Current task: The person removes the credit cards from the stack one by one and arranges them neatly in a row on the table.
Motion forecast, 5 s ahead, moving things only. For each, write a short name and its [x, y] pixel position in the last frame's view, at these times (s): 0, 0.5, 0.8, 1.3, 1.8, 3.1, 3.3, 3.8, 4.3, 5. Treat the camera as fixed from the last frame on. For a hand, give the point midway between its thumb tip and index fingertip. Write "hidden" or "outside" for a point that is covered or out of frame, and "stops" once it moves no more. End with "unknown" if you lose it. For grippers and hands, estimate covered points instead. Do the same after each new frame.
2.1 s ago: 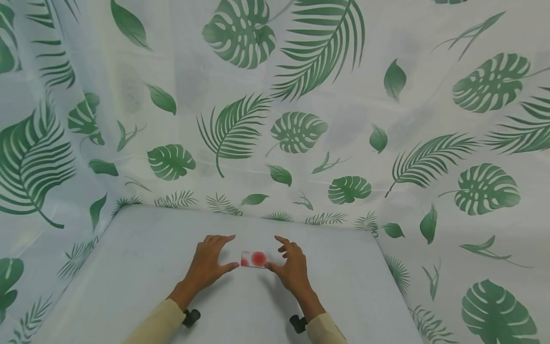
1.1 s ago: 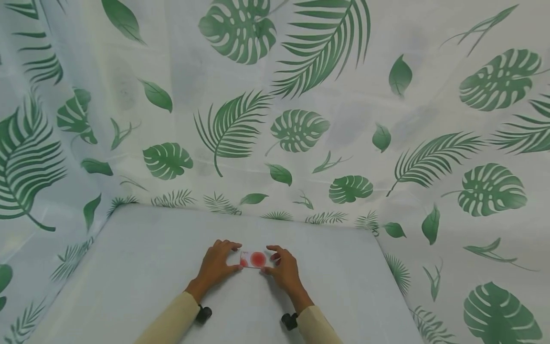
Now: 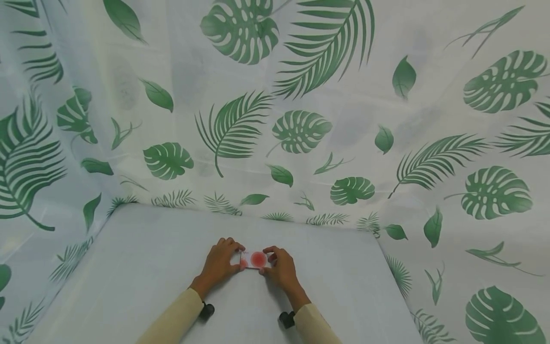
white card with red circles: [253, 259] [251, 257] [248, 256] [236, 258] [226, 260] [203, 264] [199, 265] [189, 268] [177, 272] [166, 276]
left hand: [253, 257] [251, 254] [246, 254] [234, 256] [223, 258] [199, 261] [196, 261] [186, 264] [175, 269] [164, 273]
right hand: [271, 260] [270, 257] [267, 257] [255, 259] [246, 260] [226, 263] [222, 264] [212, 268] [201, 273] [190, 277]

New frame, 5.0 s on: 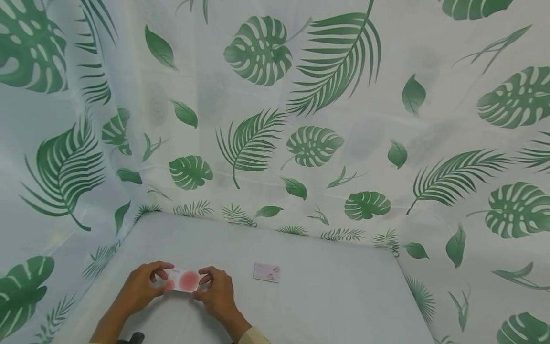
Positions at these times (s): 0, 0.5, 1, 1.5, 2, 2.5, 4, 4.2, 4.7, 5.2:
white card with red circles: [183, 280] [177, 282] [171, 284] [167, 287] [165, 288] [165, 288] hidden hidden [162, 288] [162, 288]
left hand: [181, 277] [176, 279] [171, 281] [167, 283] [166, 284] [166, 283] [202, 271] [208, 270] [220, 267] [230, 265]
right hand: [205, 282] [200, 284] [193, 286] [189, 286] [187, 288] [188, 287] [225, 277] [231, 276] [244, 274] [255, 271]

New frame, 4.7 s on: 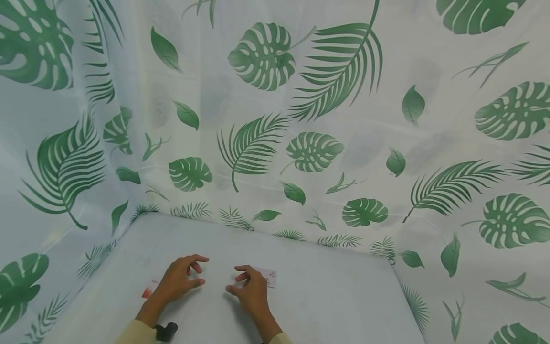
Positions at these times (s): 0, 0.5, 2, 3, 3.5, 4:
left hand: [217, 269] [227, 268] [255, 270] [262, 272] stops
right hand: [240, 277] [251, 275] [278, 275] stops

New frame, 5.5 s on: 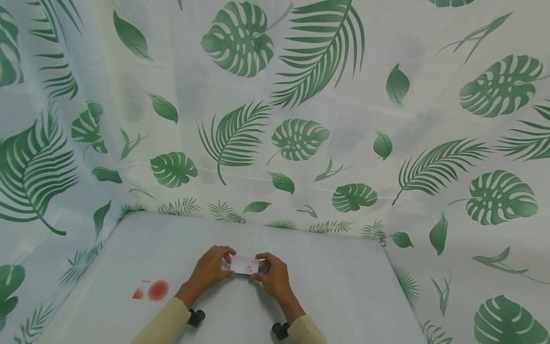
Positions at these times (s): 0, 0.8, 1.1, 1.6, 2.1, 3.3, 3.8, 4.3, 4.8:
pale pink floral card: [245, 265] [234, 270] [230, 271] [223, 274] [216, 278] [201, 287] [196, 291] [193, 293] [193, 295]
left hand: [244, 263] [233, 268] [228, 268] [221, 271] [215, 274] [200, 284] [195, 287] [191, 291] [190, 291]
right hand: [264, 266] [254, 269] [250, 271] [243, 274] [237, 277] [223, 285] [218, 288] [213, 292] [212, 292]

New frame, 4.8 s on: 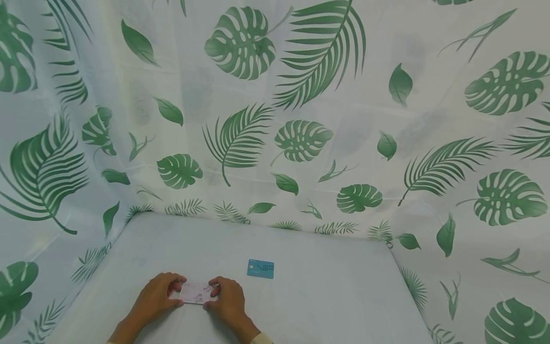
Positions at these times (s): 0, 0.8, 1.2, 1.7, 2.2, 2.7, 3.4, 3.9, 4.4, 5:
left hand: [196, 291] [196, 290] [200, 284] [214, 276] [227, 272] [238, 270] [250, 268] [255, 267] [260, 266] [262, 266]
right hand: [217, 292] [217, 293] [222, 287] [234, 282] [248, 277] [259, 273] [272, 270] [278, 270] stops

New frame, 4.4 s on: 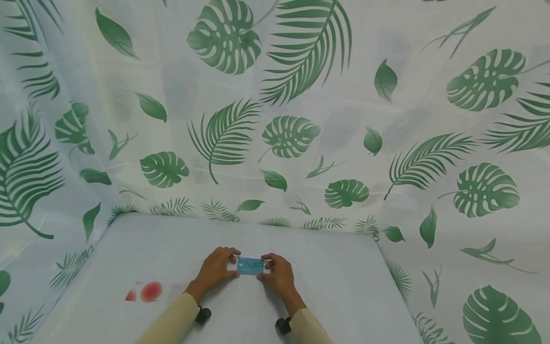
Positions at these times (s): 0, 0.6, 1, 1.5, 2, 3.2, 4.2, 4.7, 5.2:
blue VIP card: [250, 267] [250, 266] [249, 265] [246, 266] [241, 271] [229, 284] [225, 291] stops
left hand: [249, 263] [251, 264] [250, 263] [246, 264] [240, 269] [229, 282] [224, 290] stops
right hand: [270, 266] [269, 266] [268, 264] [265, 266] [260, 271] [249, 284] [244, 292] [244, 293] [246, 288]

